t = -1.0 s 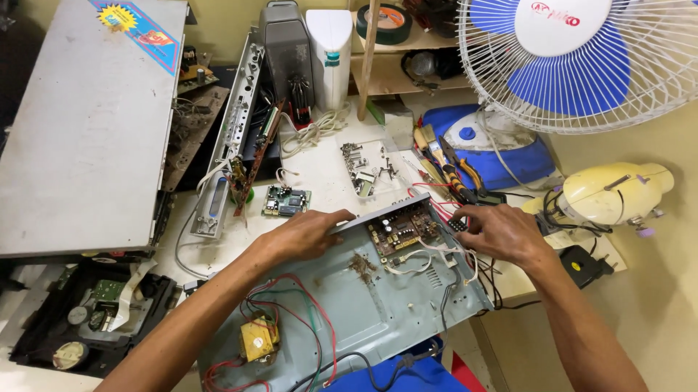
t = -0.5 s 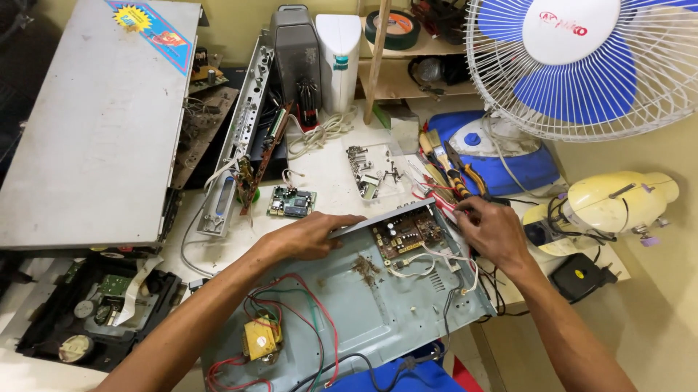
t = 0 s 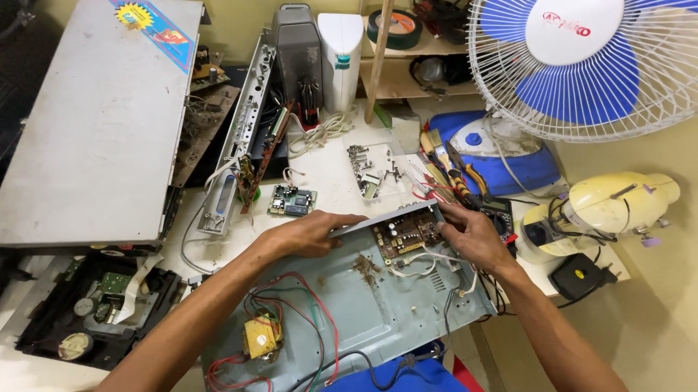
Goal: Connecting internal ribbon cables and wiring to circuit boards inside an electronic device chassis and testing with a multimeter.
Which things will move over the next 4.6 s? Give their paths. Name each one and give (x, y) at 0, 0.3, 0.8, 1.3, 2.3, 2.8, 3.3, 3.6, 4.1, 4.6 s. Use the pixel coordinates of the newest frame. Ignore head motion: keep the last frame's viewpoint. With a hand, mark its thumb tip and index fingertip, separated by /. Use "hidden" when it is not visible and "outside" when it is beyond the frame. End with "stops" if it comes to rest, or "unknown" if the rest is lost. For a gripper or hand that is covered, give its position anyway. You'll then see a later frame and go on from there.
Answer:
left hand: (341, 244)/(365, 220) (343, 242)/(367, 220) (342, 245)/(366, 227) (343, 245)/(367, 229) (346, 242)/(366, 231) (345, 244)/(367, 231) (347, 246)/(369, 232) (346, 246)/(370, 231) (337, 262)/(359, 236) (330, 270)/(351, 244)
right hand: (443, 226)/(438, 202) (442, 224)/(439, 197) (446, 224)/(438, 197) (453, 223)/(441, 196) (456, 257)/(451, 213) (454, 256)/(451, 216) (455, 238)/(448, 202) (452, 236)/(445, 205) (453, 232)/(447, 208) (459, 243)/(450, 212)

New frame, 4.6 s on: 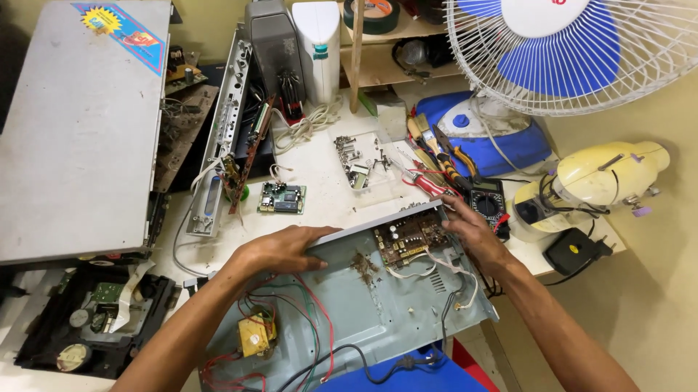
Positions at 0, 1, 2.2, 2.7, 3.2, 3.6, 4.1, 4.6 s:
open grey metal chassis with circuit board and wires: (346, 302) (347, 305) (347, 308) (345, 311) (344, 308) (345, 304) (346, 283) (346, 269)
left hand: (321, 265)/(341, 237) (369, 245)/(371, 225) (342, 235)/(347, 241) (191, 256)/(201, 239) (217, 287)/(201, 253) (209, 297)/(218, 265) (204, 270)/(210, 239) (208, 265)/(204, 237)
right hand: (449, 229)/(440, 199) (454, 228)/(443, 199) (456, 207)/(439, 204) (452, 209)/(438, 202) (449, 209)/(441, 201) (449, 200)/(439, 192) (467, 184)/(450, 181) (473, 171)/(455, 168)

